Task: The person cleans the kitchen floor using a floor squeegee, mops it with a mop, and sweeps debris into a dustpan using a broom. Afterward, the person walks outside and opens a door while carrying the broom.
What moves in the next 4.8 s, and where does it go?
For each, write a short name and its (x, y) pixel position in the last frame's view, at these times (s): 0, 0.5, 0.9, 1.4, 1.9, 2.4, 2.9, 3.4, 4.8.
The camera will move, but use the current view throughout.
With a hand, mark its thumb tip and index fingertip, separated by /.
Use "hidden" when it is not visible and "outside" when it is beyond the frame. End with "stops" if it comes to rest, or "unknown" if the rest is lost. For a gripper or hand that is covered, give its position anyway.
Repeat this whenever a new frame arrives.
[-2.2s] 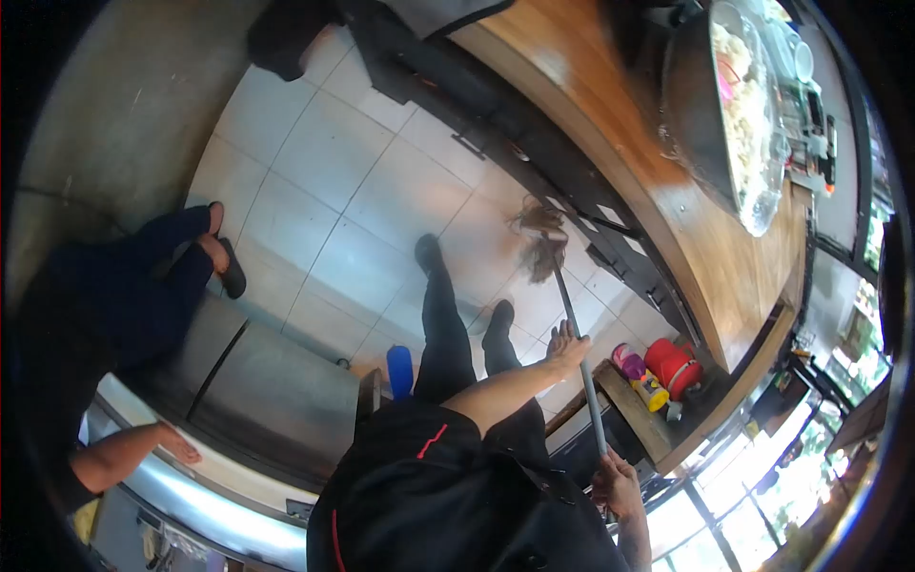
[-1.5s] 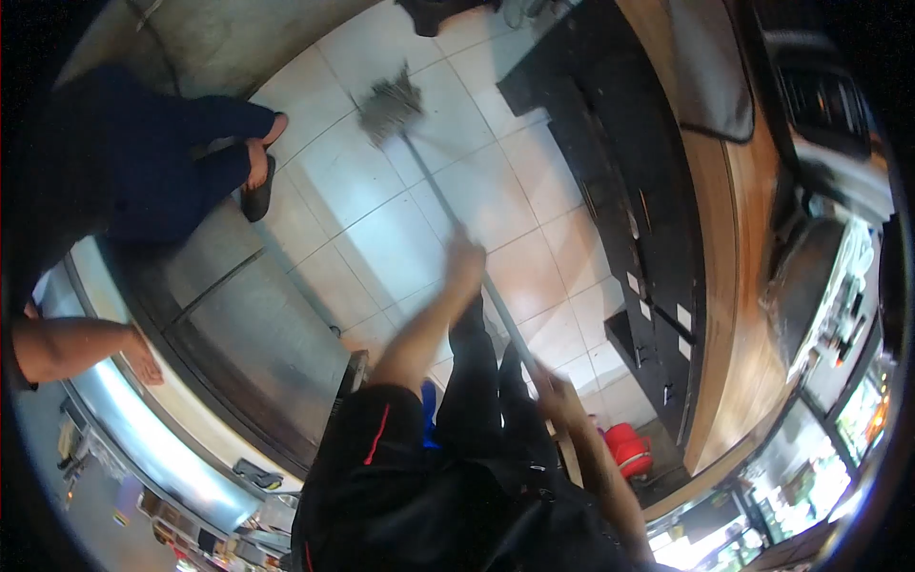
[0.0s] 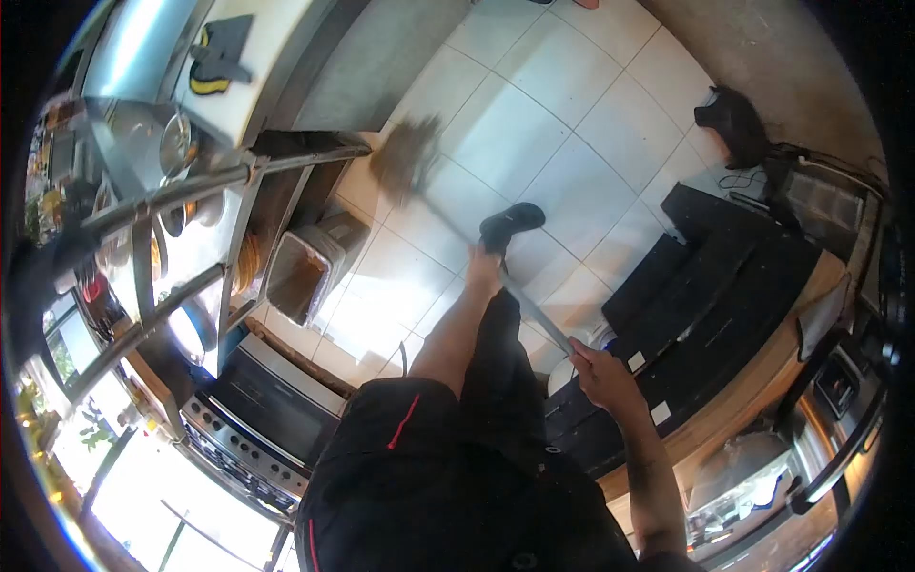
string mop with grey handle: (457, 232) (463, 196) (462, 317) (595, 260) (494, 428) (582, 348) (454, 428) (460, 406) (376, 506)
left hand: (501, 279)/(496, 262) (517, 234)/(518, 223) (497, 314)/(494, 305) (570, 285)/(571, 259) (447, 443)/(457, 441) (521, 328)/(550, 319) (402, 446)/(410, 441) (441, 395)/(440, 387) (344, 491)/(346, 492)
right hand: (579, 356)/(577, 342) (581, 349)/(576, 328) (570, 417)/(572, 406) (551, 420)/(557, 407) (417, 540)/(421, 530) (486, 431)/(501, 414) (378, 516)/(386, 509) (399, 470)/(405, 462) (292, 521)/(296, 515)

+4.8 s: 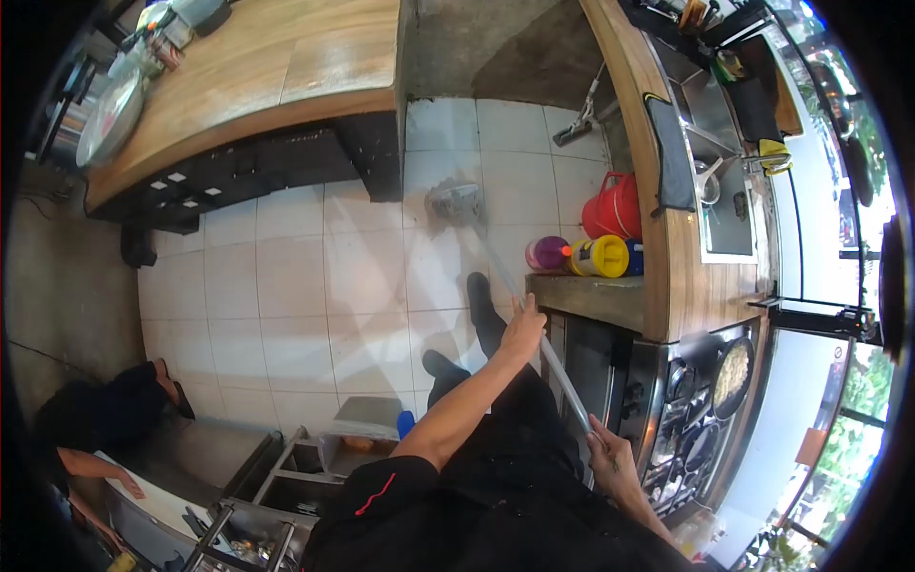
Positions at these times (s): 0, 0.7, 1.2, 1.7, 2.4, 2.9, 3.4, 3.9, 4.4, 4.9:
string mop with grey handle: (503, 276) (478, 141) (471, 123) (463, 123) (471, 119) (510, 142) (519, 212) (506, 192) (508, 181) (593, 240)
left hand: (535, 331)/(539, 325) (493, 204)/(493, 194) (491, 179)/(489, 177) (483, 181)/(481, 180) (471, 165)/(472, 166) (519, 197)/(521, 193) (525, 302)/(524, 302) (504, 268)/(504, 269) (506, 249)/(504, 241) (579, 295)/(570, 291)
right hand: (591, 437)/(593, 421) (519, 215)/(517, 207) (511, 196)/(513, 193) (494, 195)/(498, 192) (472, 172)/(478, 172) (534, 206)/(536, 206) (556, 291)/(555, 302) (522, 278)/(526, 279) (536, 266)/(540, 263) (652, 388)/(649, 370)

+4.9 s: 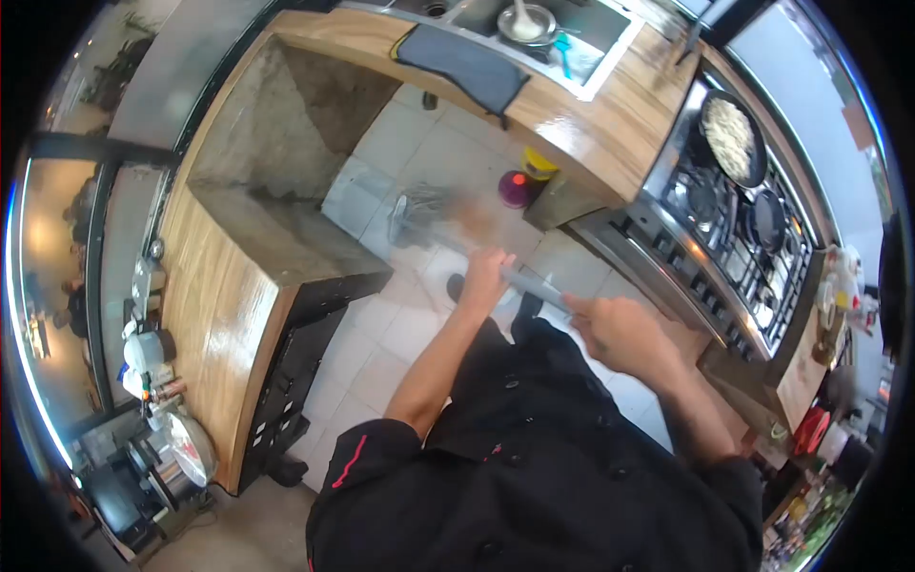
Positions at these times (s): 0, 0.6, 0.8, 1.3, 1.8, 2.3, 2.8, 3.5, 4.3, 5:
string mop with grey handle: (457, 247) (486, 255) (575, 316) (699, 443) (761, 508) (774, 485) (783, 472) (790, 516) outside outside
left hand: (513, 264)/(503, 269) (494, 289)/(484, 286) (567, 358)/(552, 350) (654, 469)/(657, 468) (739, 499)/(742, 500) (725, 373)/(718, 373) (713, 308)/(713, 308) (749, 397)/(744, 401) (778, 454)/(776, 453) (743, 524)/(743, 523)
right hand: (586, 333)/(580, 312) (530, 347)/(532, 343) (630, 452)/(629, 438) (667, 544)/(675, 538) (772, 530)/(774, 534) (792, 530)/(786, 530) (810, 514)/(805, 515) (790, 552)/(787, 549) outside outside

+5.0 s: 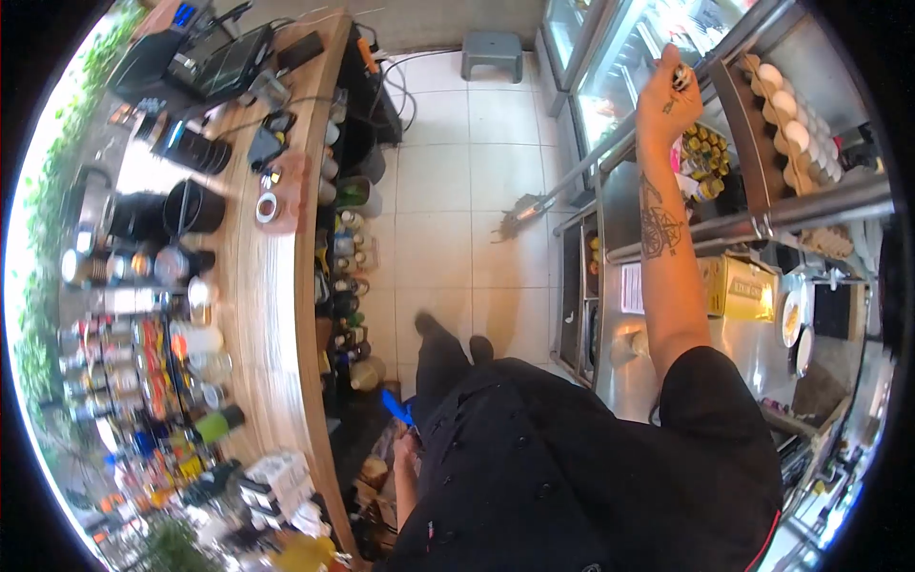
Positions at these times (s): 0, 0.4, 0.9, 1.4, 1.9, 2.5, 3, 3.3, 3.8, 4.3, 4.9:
string mop with grey handle: (583, 169) (573, 76) (616, 95) (604, 114) hidden hidden hidden hidden hidden hidden hidden
straw broom with orange handle: hidden hidden hidden hidden hidden hidden (222, 117) (222, 117) (215, 146) (220, 125) (222, 91)
grey long-handled dustpan with yellow grip: hidden hidden hidden hidden hidden (237, 167) (237, 167) (237, 167) (237, 167) (237, 167) (231, 144)
left hand: (410, 429)/(413, 429) (371, 276)/(373, 279) (397, 145)/(396, 155) (430, 90)/(427, 99) (430, 35)/(426, 44) outside/(344, 5) (243, 14)/(245, 19) (175, 102)/(170, 115) (205, 152)/(202, 164) (192, 100)/(196, 110) (176, 116)/(181, 116)
right hand: (666, 49)/(651, 66) (636, 5)/(635, 18) (701, 93)/(703, 101) (726, 134)/(727, 137) (538, 64)/(529, 70) outside (256, 21)/(259, 24) (234, 50)/(239, 54) (205, 105)/(210, 107) (217, 113)/(219, 111) (211, 64)/(211, 64)

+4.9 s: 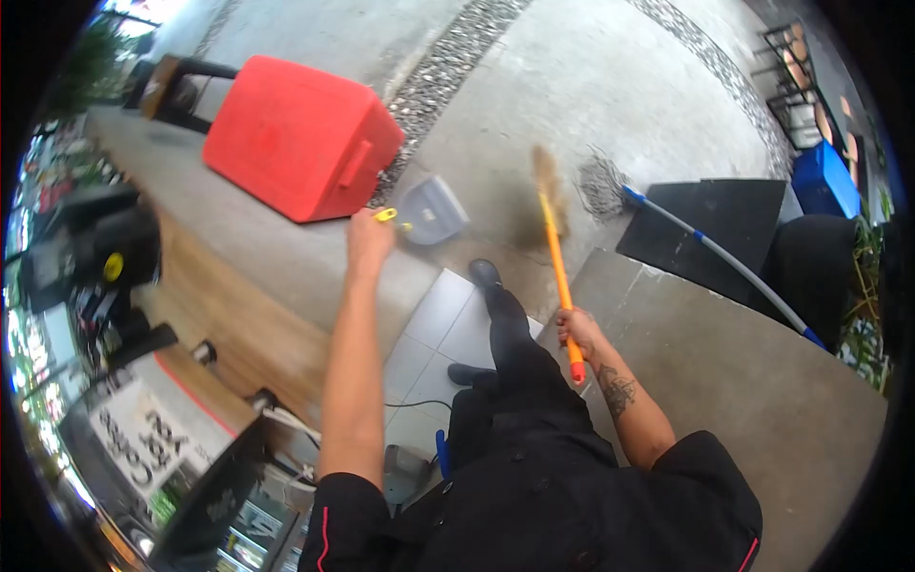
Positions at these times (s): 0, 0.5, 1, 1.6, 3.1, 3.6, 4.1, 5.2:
straw broom with orange handle: (555, 250) (564, 299) (416, 418) (355, 520) (299, 443) (218, 404) (225, 386) (165, 350)
grey long-handled dustpan with yellow grip: (416, 222) (479, 304) (411, 430) (362, 496) (255, 440) (252, 442) (224, 412) (171, 380)
left hand: (386, 209)/(381, 221) (420, 435)/(425, 432) (396, 522)/(395, 518) (346, 566)/(351, 562) (241, 523)/(247, 518) (232, 517)/(238, 513) (207, 495)/(213, 491) (140, 444)/(147, 442)
right hand: (560, 313)/(562, 314) (560, 362)/(565, 372) (448, 449)/(455, 440) (346, 549)/(347, 551) (267, 462)/(269, 462) (218, 442)/(224, 445) (206, 406)/(207, 410) (145, 356)/(147, 353)

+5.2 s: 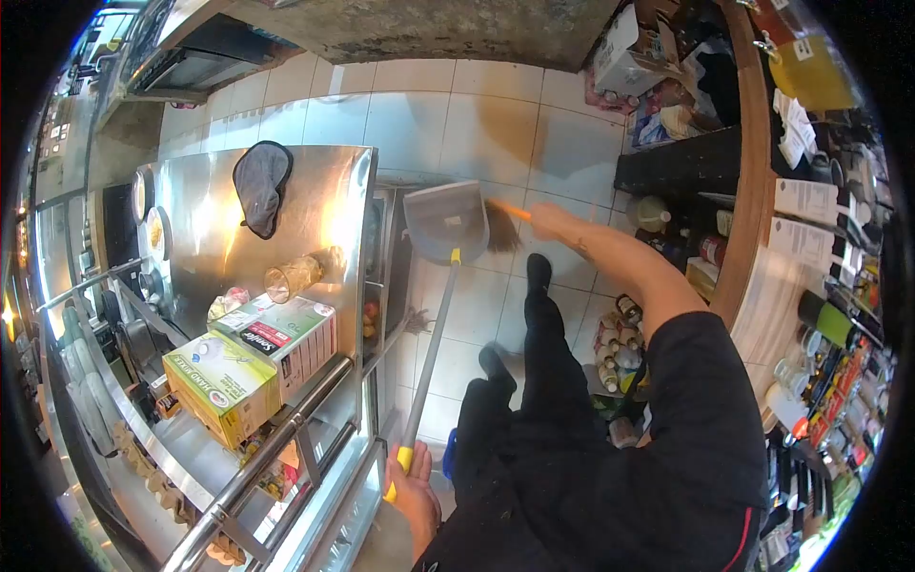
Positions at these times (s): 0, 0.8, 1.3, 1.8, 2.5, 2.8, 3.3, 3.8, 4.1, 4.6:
straw broom with orange handle: (508, 210) (532, 179) (407, 84) (425, 51) (359, 68) (279, 76) (313, 86) (250, 84) (213, 93) (227, 69)
grey long-handled dustpan with yellow grip: (455, 252) (405, 61) (287, 49) (283, 70) (214, 106) (210, 109) (200, 105) (194, 119) (191, 121) (177, 121)
left hand: (387, 458)/(397, 444) (349, 184)/(373, 185) (265, 105)/(283, 111) (250, 112)/(269, 119) (204, 134)/(214, 140) (199, 138)/(209, 141) (191, 141)/(200, 143) (195, 143)/(201, 145) (199, 144)/(201, 146) (175, 145)/(179, 146)
right hand: (532, 229)/(538, 227) (527, 214)/(529, 221) (456, 111)/(466, 124) (443, 60)/(451, 64) (367, 56)/(375, 59) (300, 66)/(303, 65) (323, 31)/(334, 36) (250, 54)/(250, 54) (221, 69)/(224, 69) (228, 45)/(233, 41)

